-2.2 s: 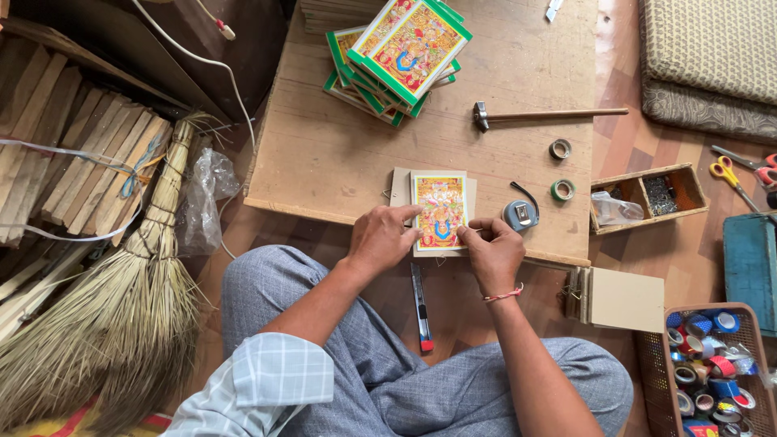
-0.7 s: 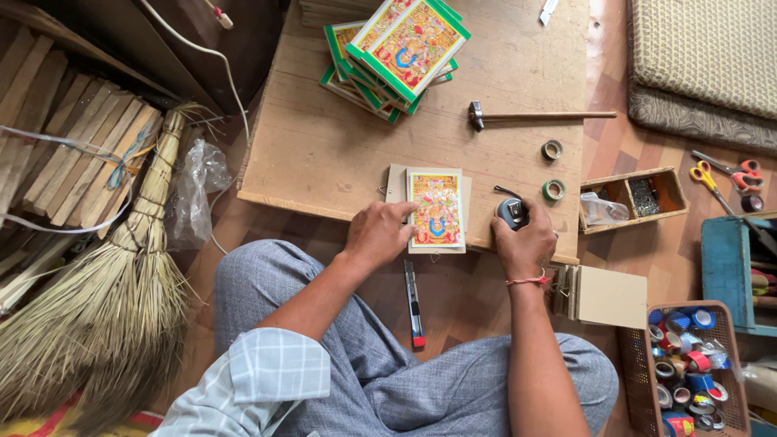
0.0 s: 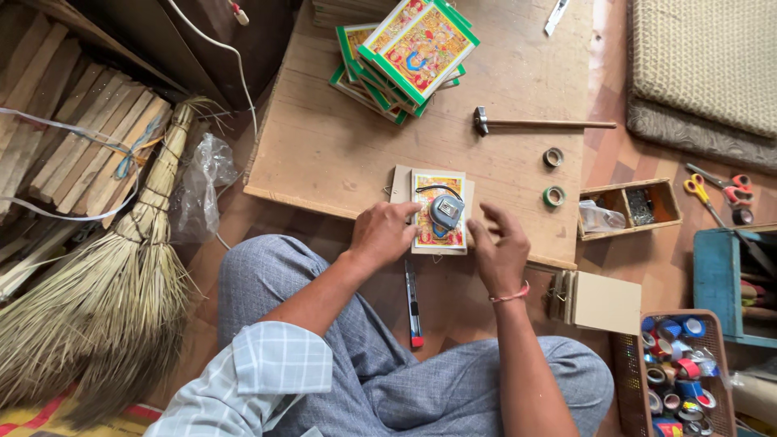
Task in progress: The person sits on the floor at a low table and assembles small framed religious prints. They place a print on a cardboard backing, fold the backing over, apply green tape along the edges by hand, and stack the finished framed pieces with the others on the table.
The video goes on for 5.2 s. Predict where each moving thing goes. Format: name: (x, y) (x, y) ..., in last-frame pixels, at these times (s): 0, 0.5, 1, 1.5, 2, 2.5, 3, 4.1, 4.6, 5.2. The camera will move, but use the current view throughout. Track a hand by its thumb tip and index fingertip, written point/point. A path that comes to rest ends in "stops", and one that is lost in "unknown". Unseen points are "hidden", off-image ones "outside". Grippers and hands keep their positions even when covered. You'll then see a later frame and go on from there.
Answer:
colorful deity print on cardboard backing: (438, 211) (442, 207) (449, 205) (449, 205) (449, 205) (447, 201) stops
small bright green tape roll: hidden hidden (439, 262) (439, 263) (442, 258) (420, 243) (420, 236) hidden hidden hidden
left hand: (418, 228)/(419, 206) (425, 245)/(417, 242) (439, 277)/(448, 234) (438, 274)/(448, 224) (441, 265)/(431, 263) (430, 243)/(406, 249) (431, 237)/(420, 232) (430, 240)/(420, 234) (429, 239)/(423, 242) (430, 239)/(425, 244)
right hand: (470, 223)/(484, 207) (470, 253)/(473, 236) (458, 275)/(454, 262) (447, 267)/(446, 257) (451, 259)/(449, 260) (478, 237)/(479, 239) (480, 233)/(482, 235) (479, 234)/(490, 231) (475, 233)/(490, 232) (480, 229)/(479, 235)

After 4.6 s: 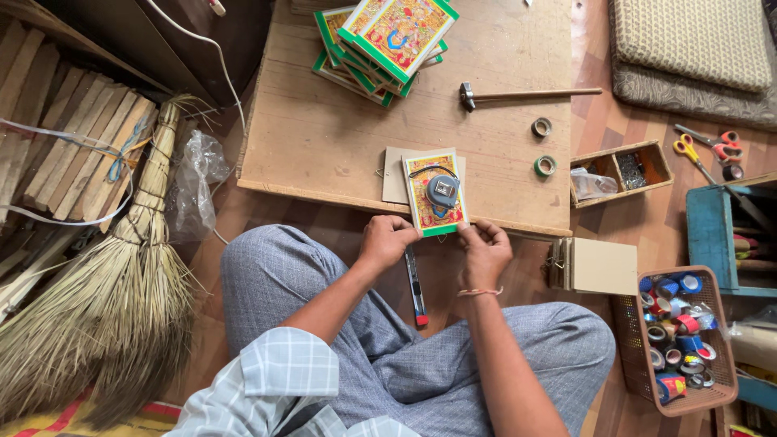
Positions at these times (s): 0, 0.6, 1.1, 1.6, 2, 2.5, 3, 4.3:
colorful deity print on cardboard backing: (436, 192) (434, 192) (438, 188) (438, 188) (438, 188) (438, 188) (438, 188) (455, 209)
utility knife with red end: (415, 288) (415, 288) (415, 288) (431, 274) (454, 271) (434, 261) (418, 299) (418, 299)
left hand: (418, 233)/(412, 236) (418, 232)/(415, 238) (421, 223)/(419, 230) (419, 220)/(417, 219) (419, 222)/(417, 219) (415, 225)/(417, 219) (402, 215)/(400, 231) (425, 229)/(426, 231)
right hand: (462, 223)/(477, 221) (467, 219)/(466, 225) (463, 226)/(457, 231) (429, 266)/(432, 259) (435, 271)/(447, 237) (424, 271)/(422, 234) (439, 239)/(451, 230) (482, 189)/(511, 169)

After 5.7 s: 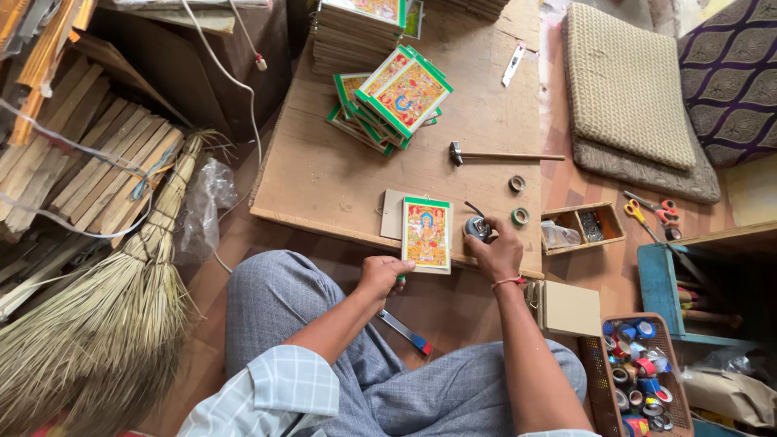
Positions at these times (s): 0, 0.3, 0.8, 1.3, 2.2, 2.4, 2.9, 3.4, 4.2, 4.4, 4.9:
grey-blue tape measure: (477, 228) (433, 229) stops
small bright green tape roll: (399, 280) (399, 281) (398, 281) (419, 278) (421, 281) (409, 275) (399, 267) hidden hidden hidden hidden
left hand: (413, 264)/(407, 272) (413, 263)/(409, 270) (409, 260)/(405, 271) (422, 289)/(426, 258) (428, 290)/(414, 286) (419, 278)/(404, 274) (405, 265)/(395, 262) (404, 266)/(399, 265) stops
right hand: (469, 235)/(486, 220) (432, 243)/(442, 219) (467, 266)/(469, 260) (433, 284)/(426, 274) (431, 282)/(429, 279) (444, 275)/(444, 272) (452, 267)/(451, 267) stops

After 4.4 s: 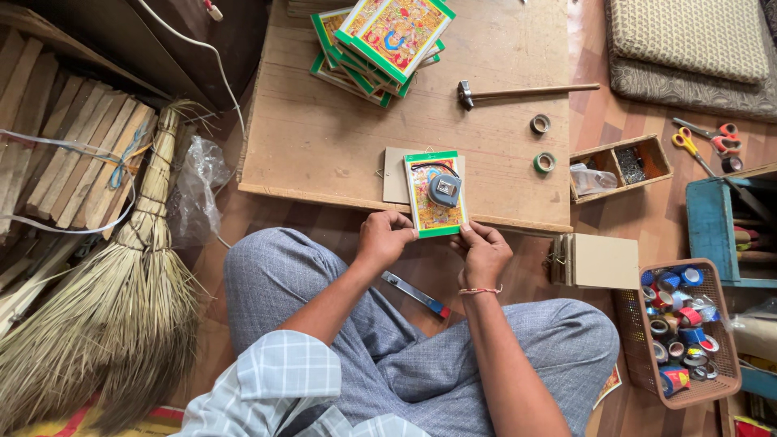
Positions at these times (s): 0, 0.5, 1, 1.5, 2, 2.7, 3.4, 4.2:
utility knife with red end: (415, 295) (415, 295) (415, 295) (415, 295) (415, 295) (407, 273) (425, 263) (420, 291)
left hand: (414, 232)/(410, 230) (414, 233)/(411, 231) (414, 233)/(412, 231) (417, 233)/(413, 237) (418, 229)/(418, 231) (420, 226)/(417, 223) (415, 224)/(417, 219) (409, 209)/(413, 219)
right hand: (466, 224)/(469, 223) (467, 224)/(468, 223) (466, 223)/(469, 223) (448, 221)/(468, 219) (461, 218)/(469, 219) (419, 285)/(420, 280) (423, 267)/(422, 233) (434, 230)/(452, 217)

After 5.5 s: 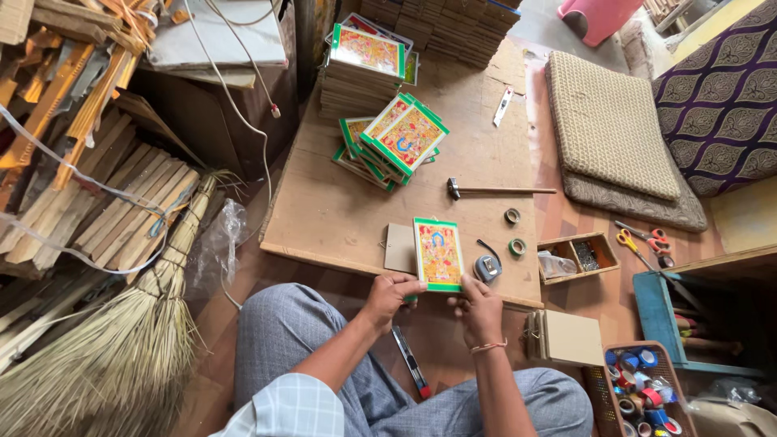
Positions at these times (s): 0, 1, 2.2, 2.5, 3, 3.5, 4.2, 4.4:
colorful deity print on cardboard backing: (438, 255) (414, 142) stops
small bright green tape roll: (409, 299) (396, 306) (392, 309) (381, 286) (390, 308) (375, 310) (392, 310) (436, 362)
plain cardboard backing with hook: (573, 337) (573, 337) (572, 313) (442, 271) (426, 261) (433, 278) (441, 292) (441, 292)
colorful deity paper print: outside outside outside outside outside outside outside (499, 337)
left hand: (424, 283)/(424, 288) (403, 288)/(408, 290) (400, 292)/(399, 295) (384, 260)/(382, 260) (403, 283)/(398, 290) (391, 298)/(392, 298) (411, 307)/(405, 292) (462, 366)/(457, 332)
right hand: (467, 277)/(462, 275) (579, 378)/(581, 371) (555, 340)/(590, 292) (415, 267)/(460, 242) (475, 303)/(490, 291) outside outside (512, 352)/(520, 345)

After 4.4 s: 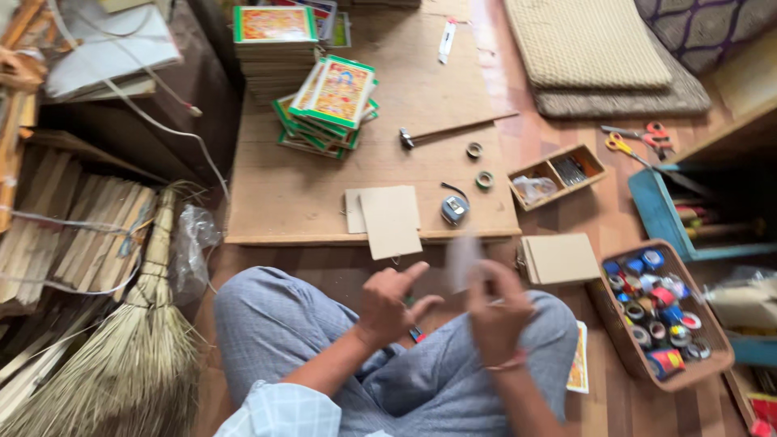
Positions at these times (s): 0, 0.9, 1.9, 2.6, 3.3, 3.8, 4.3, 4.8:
grey-blue tape measure: (454, 209) (454, 209) (454, 209) (454, 209) (454, 209) (454, 209) (455, 203) (420, 203)
colorful deity paper print: (463, 261) (391, 223) stops
left hand: (434, 299)/(422, 267) (372, 232)/(367, 217) stops
right hand: (475, 272)/(482, 264) (413, 223)/(417, 217) (413, 219)/(418, 213) (412, 218)/(417, 214) (412, 219)/(417, 214) (412, 219)/(418, 212) (440, 202)/(448, 195) (414, 216)/(422, 190)

